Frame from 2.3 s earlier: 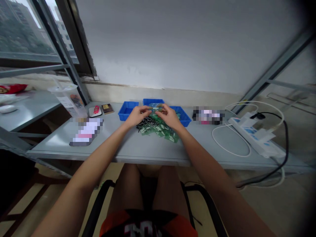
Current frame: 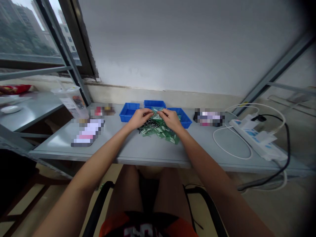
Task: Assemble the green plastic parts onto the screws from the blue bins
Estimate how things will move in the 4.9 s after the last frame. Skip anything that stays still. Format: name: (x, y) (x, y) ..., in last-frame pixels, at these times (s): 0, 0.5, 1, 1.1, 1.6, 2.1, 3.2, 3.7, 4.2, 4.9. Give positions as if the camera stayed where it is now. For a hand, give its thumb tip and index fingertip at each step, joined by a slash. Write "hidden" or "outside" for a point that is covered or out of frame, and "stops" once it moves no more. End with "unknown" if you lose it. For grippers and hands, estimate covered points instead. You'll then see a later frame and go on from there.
right hand: (158, 112)/(163, 118) (158, 112)/(158, 118) (158, 112)/(159, 118) (158, 112)/(160, 119) (158, 112)/(161, 118) (159, 111)/(163, 118) (154, 115)/(154, 112) (156, 114)/(155, 112) (155, 115)/(153, 111) (158, 113)/(157, 111)

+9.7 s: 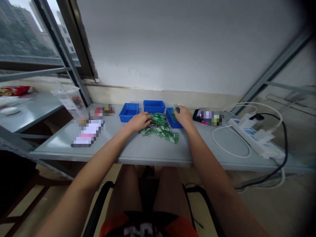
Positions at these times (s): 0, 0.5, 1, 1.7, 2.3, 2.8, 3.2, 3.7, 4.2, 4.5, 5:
small green plastic bag: hidden hidden hidden (165, 113) (154, 113) (155, 115) (154, 117) stops
left hand: (151, 121)/(152, 121) (149, 122)/(151, 121) (149, 119)/(150, 119) (152, 117)/(152, 115) (152, 114)/(150, 113) (154, 116)/(155, 115) (154, 117)/(152, 117) (155, 119)/(151, 120) (154, 119)/(150, 118) (155, 118)/(153, 117) (153, 117)/(150, 119)
right hand: (175, 111)/(175, 109) (180, 110)/(179, 110) (157, 122)/(158, 119) (165, 110)/(163, 108) (158, 111)/(158, 109) (155, 117)/(155, 114) (155, 116)/(156, 115) (154, 118)/(155, 113) (154, 117)/(153, 116) (155, 116)/(153, 115) (157, 114)/(155, 113)

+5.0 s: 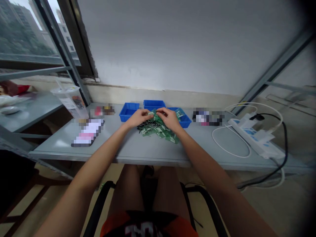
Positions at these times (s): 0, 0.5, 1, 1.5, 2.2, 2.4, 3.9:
left hand: (154, 116)/(150, 118) (152, 113)/(151, 115) (153, 115)/(152, 116) (153, 113)/(153, 114) (152, 114)/(152, 117) (152, 114)/(152, 118) (153, 113)/(154, 107)

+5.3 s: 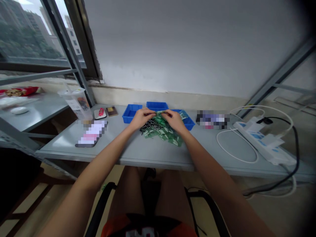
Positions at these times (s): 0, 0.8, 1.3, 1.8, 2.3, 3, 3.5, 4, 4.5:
small green plastic bag: (159, 114) (157, 111) (159, 112) (176, 115) (183, 117) stops
left hand: (155, 115)/(156, 114) (157, 114)/(159, 113) (154, 114)/(154, 114) (151, 119)/(152, 118) (152, 119)/(153, 119) (155, 117)/(153, 110) (154, 116)/(152, 118) (154, 119)/(152, 120) (155, 118)/(155, 116)
right hand: (161, 114)/(161, 115) (156, 116)/(154, 114) (159, 115)/(159, 113) (178, 110)/(176, 110) (159, 123)/(160, 121) (163, 113)/(161, 113) (160, 117)/(160, 115) (158, 118)/(158, 118) (161, 115)/(160, 114)

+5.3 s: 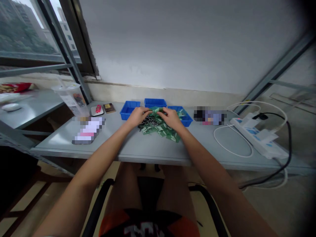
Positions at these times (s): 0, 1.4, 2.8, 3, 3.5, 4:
left hand: (152, 112)/(151, 116) (152, 113)/(148, 118) (152, 109)/(149, 114) (152, 109)/(150, 112) (148, 110)/(153, 108) (152, 109)/(152, 110)
right hand: (157, 112)/(162, 116) (158, 113)/(163, 117) (159, 110)/(162, 115) (159, 110)/(160, 107) (163, 108)/(159, 109) (162, 108)/(162, 111)

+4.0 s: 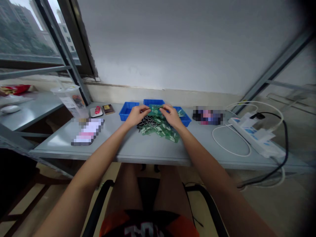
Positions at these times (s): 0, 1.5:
small green plastic bag: (156, 110) (178, 113)
left hand: (151, 110)/(151, 111) (151, 121)/(153, 120)
right hand: (161, 109)/(161, 112) (163, 119)/(161, 116)

